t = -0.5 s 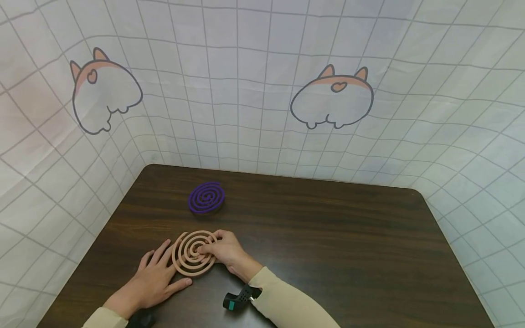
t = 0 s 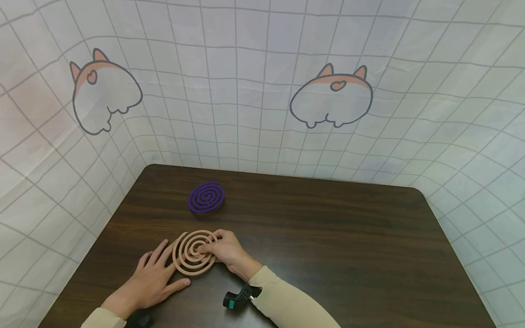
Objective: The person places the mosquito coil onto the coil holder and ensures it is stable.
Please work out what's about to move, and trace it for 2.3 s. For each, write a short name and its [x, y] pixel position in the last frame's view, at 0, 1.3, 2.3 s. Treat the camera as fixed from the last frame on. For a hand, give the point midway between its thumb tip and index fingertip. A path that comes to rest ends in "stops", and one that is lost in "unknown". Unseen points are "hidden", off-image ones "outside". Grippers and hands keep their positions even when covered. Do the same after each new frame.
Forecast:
left hand: [193, 261] [182, 272] [174, 258]
right hand: [202, 242] [206, 240] [238, 231]

